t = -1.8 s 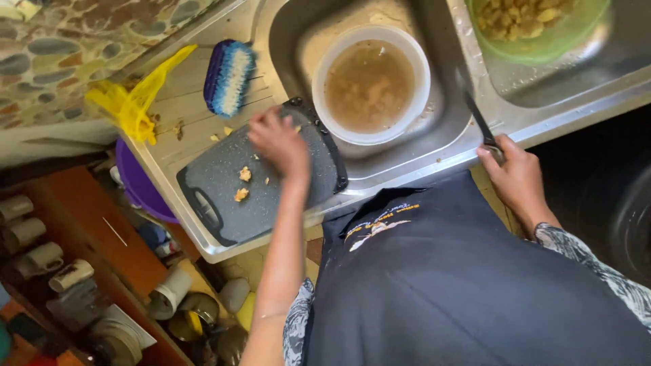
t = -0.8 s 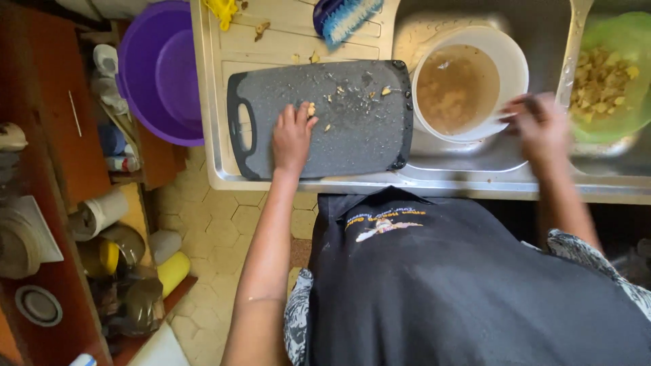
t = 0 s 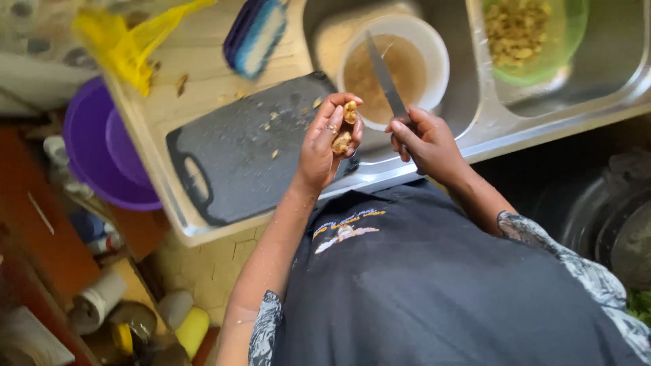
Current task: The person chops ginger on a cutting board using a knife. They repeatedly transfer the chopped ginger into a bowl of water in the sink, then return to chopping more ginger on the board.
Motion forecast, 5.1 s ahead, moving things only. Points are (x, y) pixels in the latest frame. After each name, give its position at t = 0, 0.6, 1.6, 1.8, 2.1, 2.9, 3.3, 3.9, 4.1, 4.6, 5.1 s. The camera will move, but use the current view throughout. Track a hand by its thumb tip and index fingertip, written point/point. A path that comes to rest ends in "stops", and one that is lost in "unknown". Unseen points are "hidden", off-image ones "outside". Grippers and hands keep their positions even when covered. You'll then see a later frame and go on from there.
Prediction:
kitchen knife: (392, 97) (567, 99) (500, 93) (489, 91) (458, 58) (310, 107) (329, 134) (321, 145) (327, 141) (327, 145) (315, 149)
bunch of ginger roots: hidden hidden (397, 102) (405, 89) (394, 71) (269, 130) (242, 145) stops
cut ginger chunk: hidden hidden hidden hidden hidden (290, 124) (293, 125) (297, 123) (297, 121) stops
left hand: (341, 109)/(357, 98) (424, 46)/(420, 44) (404, 73)/(402, 94) (411, 67)/(417, 85) (393, 48)/(413, 56) (274, 155)/(252, 125) (303, 142)/(285, 106) (297, 139)/(300, 115) (296, 140)/(297, 110) (291, 144)/(282, 126) (295, 142)/(280, 137)
right hand: (394, 123)/(393, 133) (543, 118)/(534, 124) (493, 113)/(486, 117) (482, 112)/(475, 115) (449, 81)/(444, 85) (315, 125)/(310, 125) (351, 158)/(357, 155) (342, 166)/(344, 162) (343, 159)/(353, 154) (345, 172)/(352, 166) (332, 173)/(341, 169)

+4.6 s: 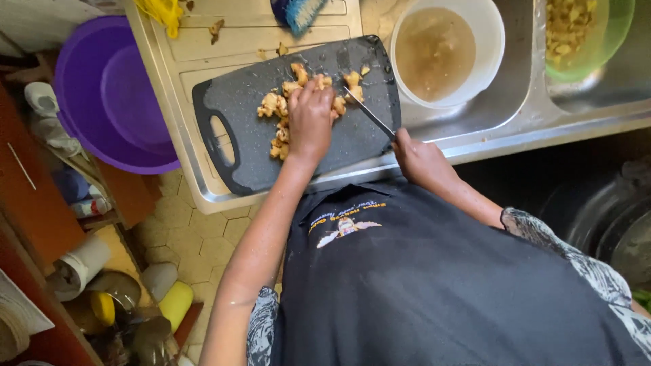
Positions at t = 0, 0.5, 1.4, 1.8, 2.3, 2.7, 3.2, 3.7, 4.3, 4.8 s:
kitchen knife: (376, 121) (362, 124) (372, 137) (428, 120) (581, 81) (649, 51) (429, 101) (374, 100) (375, 104) (362, 108)
left hand: (336, 116)/(332, 95) (339, 115)/(326, 107) (335, 109)/(326, 70) (330, 92)/(332, 83) (349, 97)/(346, 72) (590, 2)/outside (353, 106)/(356, 87) (350, 103)/(352, 87) (350, 103)/(336, 88) (345, 104)/(336, 97)
right hand: (393, 151)/(400, 147) (377, 151)/(388, 149) (392, 165)/(400, 162) (440, 152)/(443, 150) (578, 111)/(571, 109) (637, 86)/(627, 95) (457, 110)/(456, 104) (399, 109)/(399, 108) (399, 128)/(409, 125) (371, 129)/(381, 125)

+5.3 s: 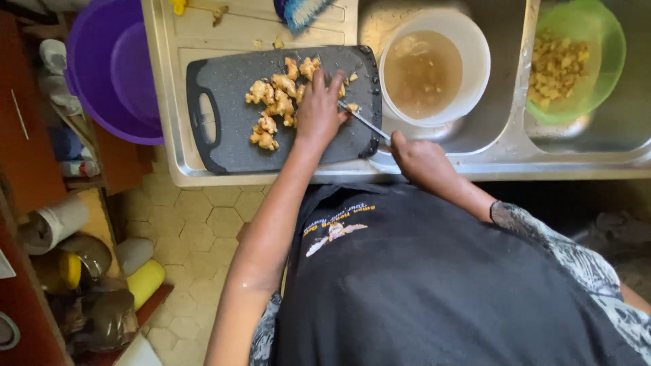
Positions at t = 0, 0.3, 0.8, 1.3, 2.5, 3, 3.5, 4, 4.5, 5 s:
kitchen knife: (372, 126) (387, 129) (460, 113) (603, 123) (354, 113) (373, 117) (352, 119) (361, 134) (464, 134) (542, 137)
cut ginger chunk: (345, 100) (387, 93) (468, 81) (565, 66) hidden hidden hidden hidden hidden hidden
knobby ginger piece: (309, 67) (309, 67) (309, 67) (309, 67) (329, 98) (332, 103) (331, 100) (335, 102) (351, 90) hidden
left hand: (346, 115)/(340, 69) (350, 98)/(346, 83) (357, 111)/(366, 100) (571, 36)/(553, 58) (328, 97)/(337, 92) (337, 110)/(326, 95) (334, 116)/(325, 106) (334, 115)/(325, 98) (353, 88)/(348, 85) (512, 47)/(494, 36)
right hand: (394, 150)/(402, 148) (410, 150)/(418, 149) (476, 145)/(485, 144) (586, 150)/(581, 157) (371, 132)/(371, 120) (392, 143)/(402, 141) (367, 146)/(377, 147) (381, 161)/(391, 155) (467, 166)/(474, 165) (529, 171)/(529, 178)

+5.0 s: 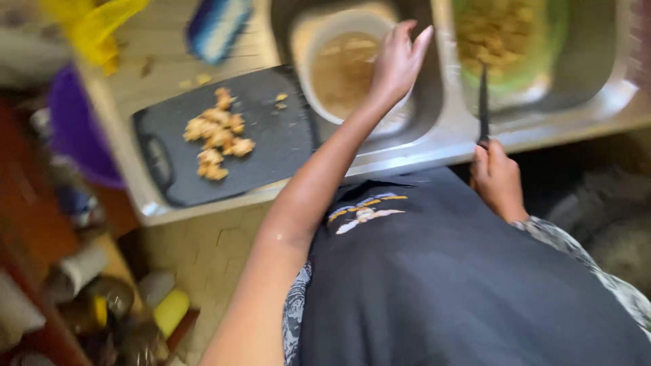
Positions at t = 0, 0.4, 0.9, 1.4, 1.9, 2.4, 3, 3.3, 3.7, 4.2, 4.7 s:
kitchen knife: (484, 114) (362, 123) (294, 141) (305, 138) (287, 146) (297, 145) (388, 133) (465, 126) (460, 117) (299, 136) (287, 136)
knobby ginger piece: (241, 146) (249, 147) (262, 138) (259, 141) (259, 138) (263, 137) (337, 120) (373, 112) hidden hidden hidden
small ginger piece: hidden hidden hidden hidden hidden (244, 122) (244, 122) (244, 122) (244, 122) (259, 128) (256, 133)
left hand: (427, 33)/(414, 24) (257, 146)/(237, 128) (271, 145)/(264, 131) (265, 140)/(261, 134) (273, 148)/(253, 139) (271, 146)/(259, 147) (278, 140)/(278, 132) (390, 111)/(380, 88) (383, 66)/(379, 43) (266, 137)/(251, 117) (264, 128)/(267, 118)
right hand: (478, 151)/(483, 157) (384, 143)/(389, 136) (323, 148)/(329, 146) (342, 144)/(336, 139) (311, 166)/(319, 163) (324, 156)/(318, 144) (403, 161)/(413, 158) (461, 156)/(466, 157) (460, 150)/(465, 147) (323, 153)/(335, 145) (314, 146)/(312, 144)

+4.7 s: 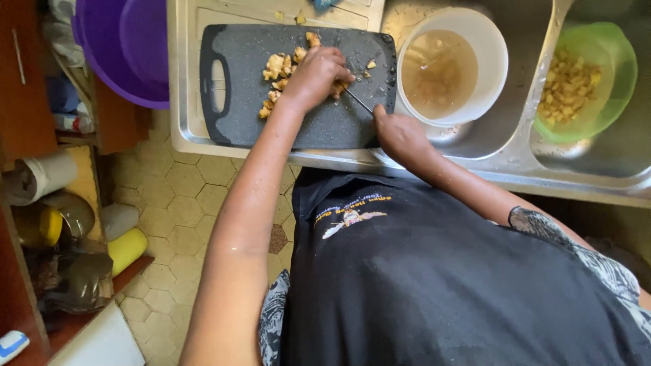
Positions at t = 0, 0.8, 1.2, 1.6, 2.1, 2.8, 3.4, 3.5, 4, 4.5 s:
kitchen knife: (362, 104) (537, 141) (499, 128) (390, 108) (367, 110) (373, 105) (361, 101) (372, 108) stops
small ginger piece: (339, 88) (574, 72) hidden hidden hidden hidden hidden hidden hidden hidden
thick ginger piece: hidden (321, 54) (319, 55) (317, 56) (332, 88) (331, 87) (332, 90) (334, 88) (333, 91) (348, 87)
left hand: (347, 87)/(354, 78) (570, 89)/(571, 51) (347, 72)/(347, 50) (310, 64)/(317, 44) (336, 100)/(343, 77) (334, 89)/(345, 69) (346, 84)/(351, 78) (341, 85)/(351, 78) (342, 104)/(340, 79) (352, 102)/(352, 76)
right hand: (385, 124)/(383, 121) (515, 171)/(512, 170) (491, 158)/(494, 158) (412, 130)/(426, 128) (396, 128)/(397, 128) (394, 127)/(409, 126) (370, 117)/(383, 114) (390, 129)/(399, 125) (395, 138)/(406, 139) (393, 134)/(406, 137)

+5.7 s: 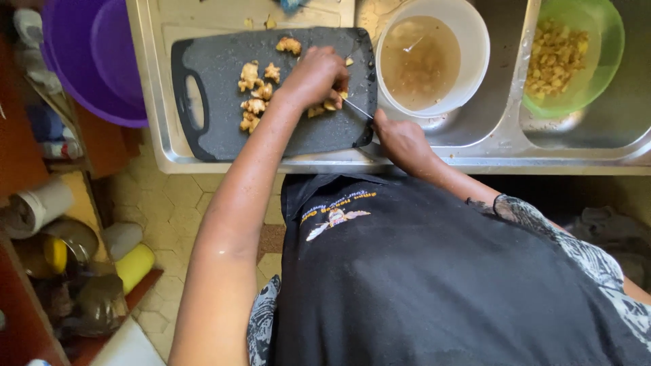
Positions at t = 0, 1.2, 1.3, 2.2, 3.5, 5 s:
kitchen knife: (360, 110) (569, 135) (583, 132) (372, 116) (471, 132) (375, 118)
thick ginger piece: (334, 102) (395, 98) (395, 98) (339, 103) hidden hidden
left hand: (345, 111)/(342, 93) (565, 79)/(570, 46) (584, 56)/(592, 22) (341, 122)/(340, 89) (489, 58)/(497, 38) (331, 115)/(328, 98)
right hand: (388, 127)/(384, 126) (556, 162)/(546, 162) (566, 161)/(559, 166) (405, 133)/(411, 136) (480, 158)/(487, 159) (415, 130)/(409, 124)

